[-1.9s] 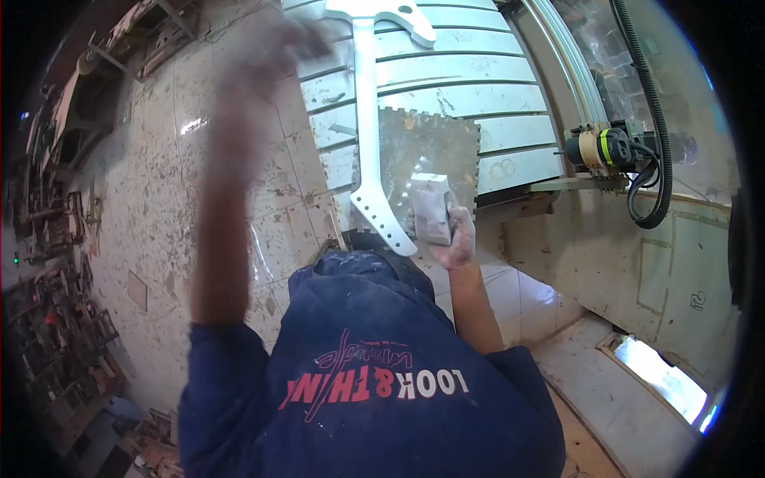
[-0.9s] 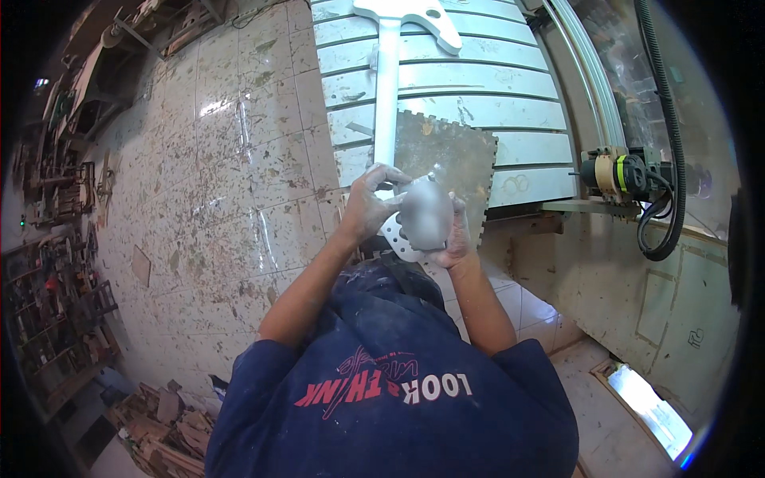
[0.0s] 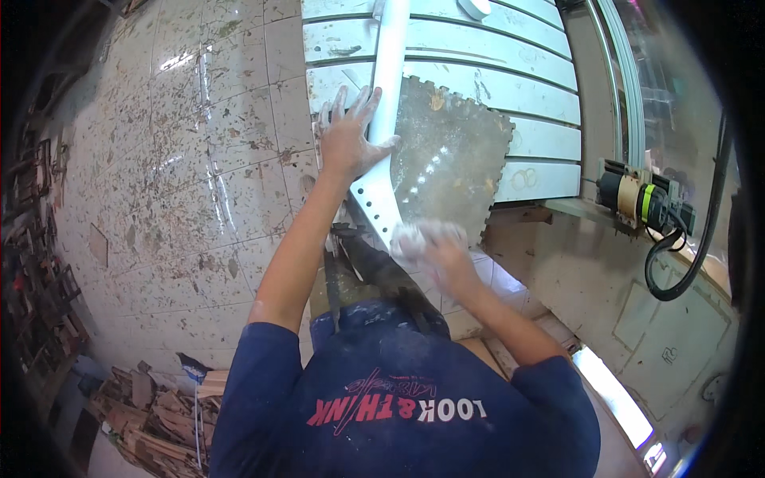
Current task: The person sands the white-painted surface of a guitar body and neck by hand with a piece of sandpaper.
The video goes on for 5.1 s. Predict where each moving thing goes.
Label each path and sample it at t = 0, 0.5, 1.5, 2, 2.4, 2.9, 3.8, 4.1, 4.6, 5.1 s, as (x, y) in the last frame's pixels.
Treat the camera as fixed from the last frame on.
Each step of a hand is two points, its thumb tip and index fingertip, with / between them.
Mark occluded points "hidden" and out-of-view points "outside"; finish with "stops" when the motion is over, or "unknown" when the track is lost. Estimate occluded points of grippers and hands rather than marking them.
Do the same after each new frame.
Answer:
sanding block wrapped in sandpaper: (415, 240) (409, 216) (407, 248) (378, 193) (374, 183) (404, 229) (400, 218) (427, 266) (498, 278) (487, 276)
right hand: (411, 257)/(400, 242) (403, 228)/(386, 210) (404, 259)/(387, 243) (386, 218)/(367, 200) (383, 213)/(367, 193) (403, 252)/(389, 236) (406, 235)/(390, 217) (422, 285)/(412, 268) (493, 280)/(509, 264) (483, 278)/(498, 260)

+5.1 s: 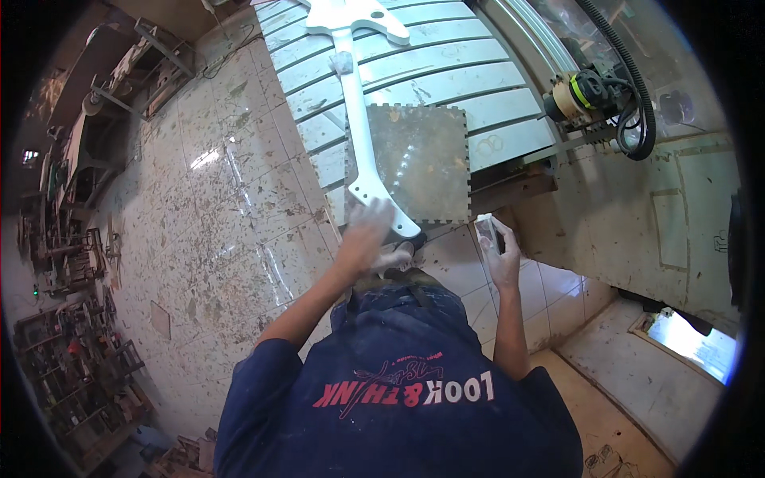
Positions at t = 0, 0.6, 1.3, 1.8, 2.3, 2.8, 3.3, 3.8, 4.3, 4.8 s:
sanding block wrapped in sandpaper: (488, 237) (446, 258) (432, 234) (420, 237) (406, 222) (396, 209) (407, 228) (400, 223) (390, 208) (403, 224)
left hand: (406, 254)/(390, 206) (427, 253)/(423, 230) (363, 208)/(399, 196) (361, 211)/(391, 194) stops
right hand: (484, 239)/(492, 219) (463, 239)/(441, 229) (425, 244)/(425, 217) (410, 250)/(408, 228) (406, 233)/(397, 217) (399, 230)/(390, 213) (402, 242)/(393, 226) (400, 236)/(389, 221) (394, 223)/(383, 207) (403, 234)/(391, 218)

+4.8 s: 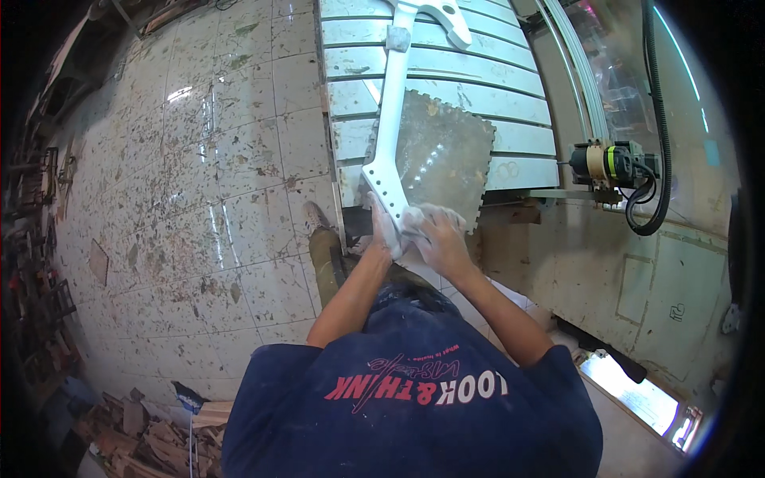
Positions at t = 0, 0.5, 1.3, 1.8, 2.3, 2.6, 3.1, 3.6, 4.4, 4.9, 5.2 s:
sanding block wrapped in sandpaper: (417, 222) (414, 219) (470, 221) (460, 232) (461, 236) (460, 235) (458, 237) (458, 236) (454, 239) stops
left hand: (367, 192)/(400, 184) (364, 190)/(399, 184) (419, 225)/(410, 216) (414, 226)/(398, 216) (392, 185)/(371, 175) (383, 176)/(363, 165) (383, 182)/(357, 169) (372, 172)/(362, 166) (413, 256)/(411, 225) (404, 251)/(399, 225) (405, 249)/(400, 223)
right hand: (413, 232)/(406, 213) (410, 233)/(405, 214) (463, 232)/(474, 207) (452, 241)/(464, 218) (454, 245)/(466, 223) (453, 244)/(464, 222) (450, 245)/(462, 223) (450, 245)/(462, 222) (447, 248)/(459, 225) stops

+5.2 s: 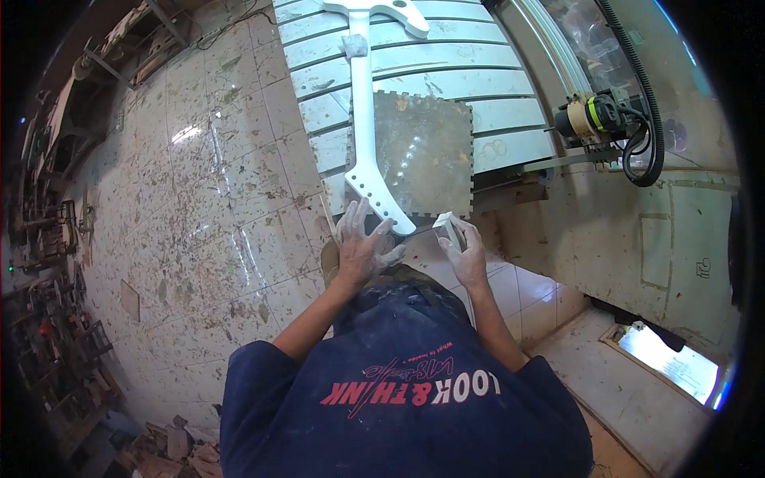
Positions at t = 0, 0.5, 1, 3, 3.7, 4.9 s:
sanding block wrapped in sandpaper: (448, 232) (446, 232) (444, 234) (295, 229) (389, 229) (360, 213)
left hand: (399, 247)/(389, 221) (394, 247)/(388, 222) (397, 244)/(389, 223) (279, 223)/(286, 209) (348, 176)/(377, 160) (372, 176)/(379, 181)
right hand: (443, 241)/(452, 217) (441, 242)/(450, 218) (439, 243)/(447, 219) (296, 228)/(297, 212) (379, 229)/(410, 227) (358, 215)/(381, 214)

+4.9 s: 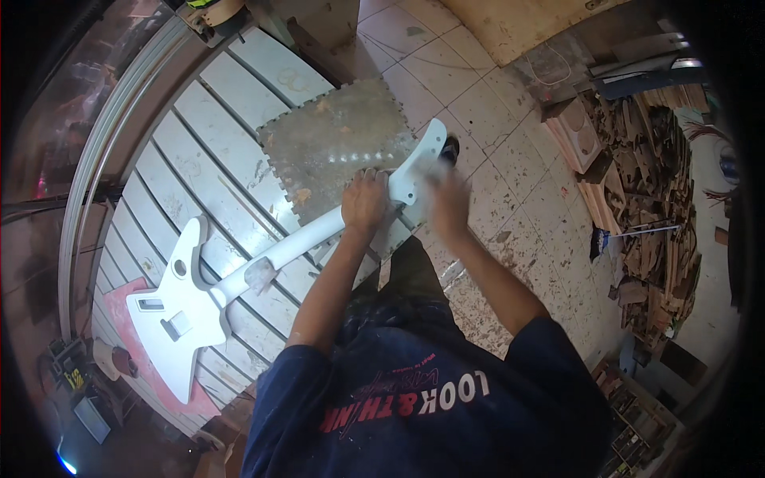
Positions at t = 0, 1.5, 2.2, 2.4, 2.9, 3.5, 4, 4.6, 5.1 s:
sanding block wrapped in sandpaper: (428, 183) (445, 142) (442, 139) (418, 189) (436, 157) (441, 139) (416, 191) (500, 107) (516, 184)
left hand: (380, 188)/(380, 180) (379, 187)/(378, 179) (381, 185)/(379, 180) (378, 185)/(376, 181) (379, 185)/(379, 180) (380, 184)/(378, 179) (379, 188)/(378, 179) (379, 183)/(376, 176) (442, 182)/(392, 156)
right hand: (429, 184)/(422, 163) (444, 165)/(434, 142) (434, 172)/(428, 151) (418, 195)/(412, 174) (432, 178)/(425, 157) (439, 163)/(432, 140) (430, 179)/(424, 158) (488, 109)/(498, 95) (514, 174)/(515, 171)

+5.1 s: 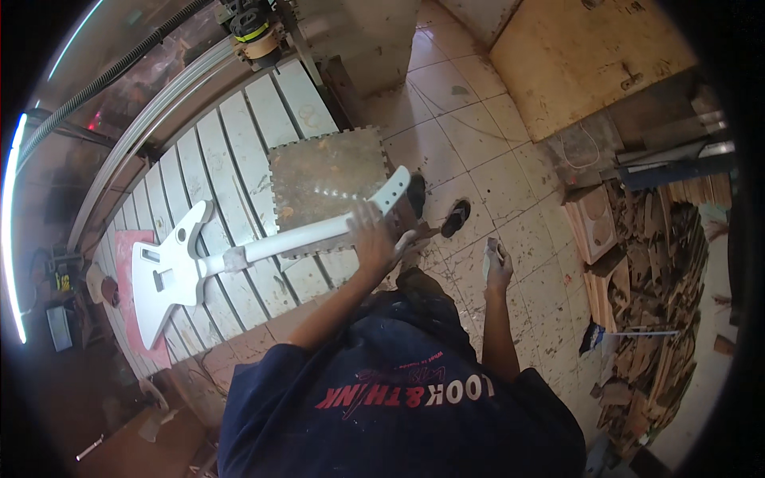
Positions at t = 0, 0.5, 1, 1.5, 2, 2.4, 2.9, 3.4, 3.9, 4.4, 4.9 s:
sanding block wrapped in sandpaper: (491, 255) (486, 212) (485, 208) (473, 205) (399, 209) (374, 221) (294, 248) (335, 232) (313, 240) (321, 240) (327, 236)
left hand: (411, 234)/(370, 200) (352, 239)/(316, 220) (397, 239)/(358, 208) (373, 244)/(339, 216) (263, 246)/(240, 241) (260, 250)/(241, 246) (252, 249)/(242, 246) (248, 248)/(240, 249) stops
right hand: (491, 245)/(495, 242) (485, 205)/(487, 199) (482, 206)/(485, 196) (470, 203)/(471, 192) (399, 216)/(401, 191) (361, 233)/(364, 210) (298, 247)/(301, 230) (321, 238)/(329, 230) (313, 241)/(325, 230) (321, 242)/(332, 231) (324, 238)/(336, 227)

